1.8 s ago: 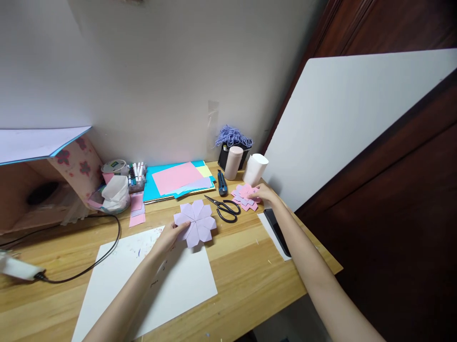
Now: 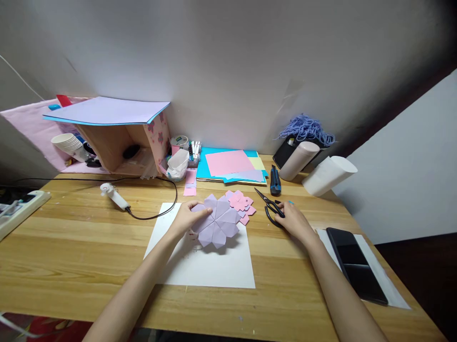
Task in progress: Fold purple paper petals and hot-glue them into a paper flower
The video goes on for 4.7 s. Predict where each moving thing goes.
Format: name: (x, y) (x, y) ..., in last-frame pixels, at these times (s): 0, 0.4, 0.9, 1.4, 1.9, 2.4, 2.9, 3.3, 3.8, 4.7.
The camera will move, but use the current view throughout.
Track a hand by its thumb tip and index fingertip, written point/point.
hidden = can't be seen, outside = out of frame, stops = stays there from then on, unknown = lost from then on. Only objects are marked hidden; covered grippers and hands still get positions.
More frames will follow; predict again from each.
large purple paper flower: (216, 221) (239, 209) (242, 209) (241, 208) (239, 208) (236, 207) (235, 205) (235, 206) (235, 205) (239, 199)
black scissors: (271, 207) (285, 209) (278, 221) (276, 222) (273, 221) (272, 221) (272, 221) (273, 221) (273, 220) (296, 207)
left hand: (212, 209)/(209, 208) (237, 195)/(231, 195) (242, 195)/(235, 196) (241, 194)/(232, 197) (239, 195)/(230, 197) (236, 194)/(229, 196) (235, 194)/(229, 194) (235, 193)/(229, 194) (235, 193)/(228, 194) (238, 190)/(232, 191)
right hand: (278, 214)/(277, 209) (288, 202)/(272, 211) (278, 215)/(262, 233) (275, 217)/(263, 232) (273, 216)/(260, 230) (274, 216)/(259, 231) (271, 217)/(261, 230) (274, 218)/(263, 231) (270, 216)/(264, 230) (294, 200)/(279, 209)

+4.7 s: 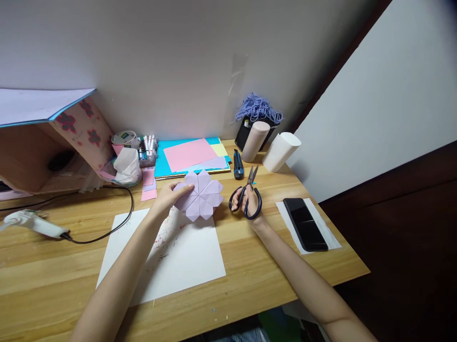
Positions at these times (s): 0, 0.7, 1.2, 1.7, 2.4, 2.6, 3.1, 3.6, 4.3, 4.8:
large purple paper flower: (199, 195) (210, 195) (206, 189) (203, 187) (206, 190) (205, 190) (204, 189) (204, 199) (209, 217) (216, 188)
black scissors: (248, 193) (246, 196) (235, 207) (236, 206) (235, 207) (234, 207) (234, 207) (250, 193) (243, 200) (252, 194)
left hand: (194, 186)/(191, 187) (204, 194)/(202, 191) (200, 189)/(196, 186) (197, 188)/(196, 185) (199, 190)/(197, 186) (199, 190)/(196, 187) (199, 189)/(196, 186) (201, 193)/(201, 192) (209, 205)/(206, 192) (207, 196)/(206, 190)
right hand: (248, 185)/(239, 195) (242, 187)/(233, 198) (237, 199)/(227, 215) (242, 196)/(228, 215) (236, 199)/(229, 215) (234, 199)/(229, 215) (229, 201)/(230, 215) (247, 183)/(240, 194) (226, 207)/(232, 204) (232, 195)/(241, 194)

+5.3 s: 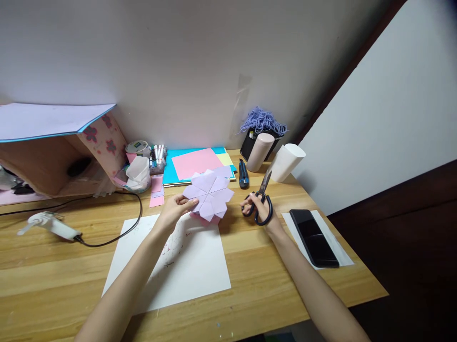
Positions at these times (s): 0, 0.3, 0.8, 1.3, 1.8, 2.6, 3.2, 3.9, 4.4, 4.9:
large purple paper flower: (208, 194) (172, 218) (167, 227) (166, 225) (165, 233) (162, 230) hidden hidden hidden hidden
large pink paper flower: (208, 219) (208, 219) (208, 219) (208, 219) (208, 219) (208, 209) (170, 234) (166, 231) stops
stack of small pink and purple paper flowers: hidden (208, 205) (208, 205) (203, 204) (223, 181) stops
black scissors: (260, 199) (264, 198) (273, 205) stops
left hand: (199, 201)/(198, 197) (166, 223)/(165, 223) (152, 231)/(152, 228) (152, 233)/(152, 228) (150, 238)/(150, 233) (146, 236)/(148, 232) (153, 231)/(158, 233) (158, 235)/(162, 227) (151, 229)/(161, 231) (159, 238)/(164, 227)
right hand: (250, 194)/(249, 201) (262, 200)/(268, 202) (253, 197)/(253, 197) (203, 222)/(204, 195) (218, 190)/(224, 173) (221, 197)/(225, 189) (182, 217)/(187, 208) (180, 216)/(183, 204) (182, 216)/(185, 213) (180, 218)/(186, 216)

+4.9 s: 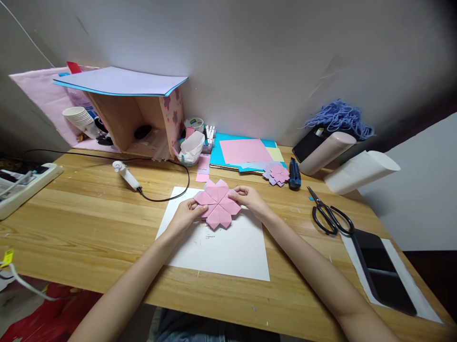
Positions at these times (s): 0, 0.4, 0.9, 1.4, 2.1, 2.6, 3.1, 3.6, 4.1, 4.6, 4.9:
large purple paper flower: hidden hidden hidden hidden hidden hidden hidden (209, 206) (207, 212) (208, 216) (208, 216)
large pink paper flower: (218, 203) (218, 203) (218, 203) (216, 201) (218, 202) (217, 203) (217, 203) (220, 204) (251, 190) stops
left hand: (210, 207)/(210, 200) (210, 207)/(210, 203) (212, 208)/(211, 201) (210, 207)/(209, 198) (210, 203)/(209, 202) (208, 202)/(206, 206) (209, 202)/(205, 208) (200, 194)/(204, 204) (192, 201)/(190, 215) (132, 191)/(125, 191) (133, 191)/(133, 190)
right hand: (229, 195)/(231, 195) (229, 195)/(231, 195) (228, 194)/(232, 195) (236, 186)/(232, 195) (233, 195)/(235, 195) (230, 196)/(233, 196) (230, 196)/(233, 195) (232, 195)/(231, 197) (260, 178)/(259, 180) (191, 185)/(188, 179) (129, 186)/(132, 183)

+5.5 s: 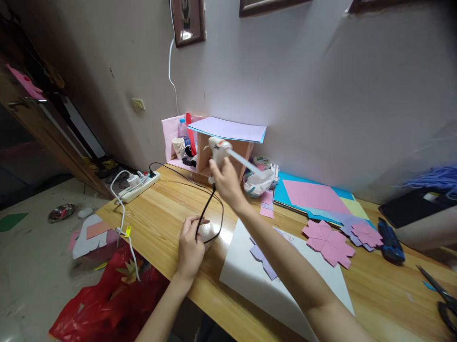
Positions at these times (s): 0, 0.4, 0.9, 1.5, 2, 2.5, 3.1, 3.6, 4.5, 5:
large purple paper flower: (268, 255) (274, 250) (260, 233) (252, 217) (252, 217) (252, 215) (251, 213) (253, 213) stops
white hot glue gun: (218, 155) (309, 210) (318, 237) (288, 229) (288, 229) (289, 231) (288, 233) (286, 229) (291, 229) (295, 229)
left hand: (196, 236)/(208, 220) (263, 250)/(264, 241) (269, 229)/(262, 227) (254, 211)/(251, 214) stops
right hand: (212, 160)/(211, 160) (303, 220)/(296, 218) (316, 249)/(315, 260) (290, 238)/(286, 245) (289, 239)/(287, 246) (291, 242)/(286, 246) (291, 245)/(288, 250) (290, 240)/(284, 244) (292, 239)/(293, 249) (295, 239)/(297, 248)

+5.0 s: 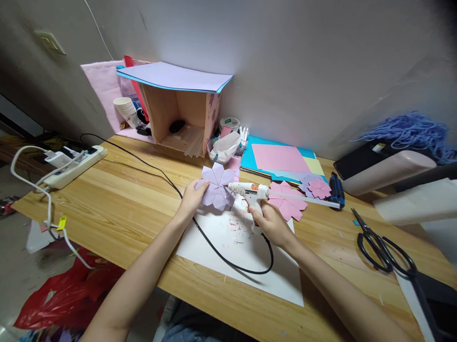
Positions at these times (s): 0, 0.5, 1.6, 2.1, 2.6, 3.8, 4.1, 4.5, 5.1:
large purple paper flower: (218, 185) (225, 194) (228, 202) (228, 202) (230, 200) (231, 198) (229, 196) (230, 196) hidden
large pink paper flower: (287, 200) (287, 200) (287, 200) (287, 200) (283, 198) (251, 212) (246, 212) stops
white hot glue gun: (251, 197) (265, 195) (159, 169) (159, 163) stops
left hand: (210, 181)/(210, 184) (219, 187)/(217, 194) (149, 196)/(151, 188) (145, 195)/(148, 185) (219, 194)/(211, 188) (229, 193)/(227, 199) (231, 197)/(231, 202) (231, 197)/(231, 203) (239, 204)/(237, 204)
right hand: (250, 207)/(252, 214) (262, 206)/(260, 213) (148, 178)/(160, 171) (158, 188)/(162, 176) (288, 197)/(294, 191) (264, 207)/(266, 200) (258, 206)/(262, 199) (256, 206)/(259, 200) (255, 205)/(257, 200)

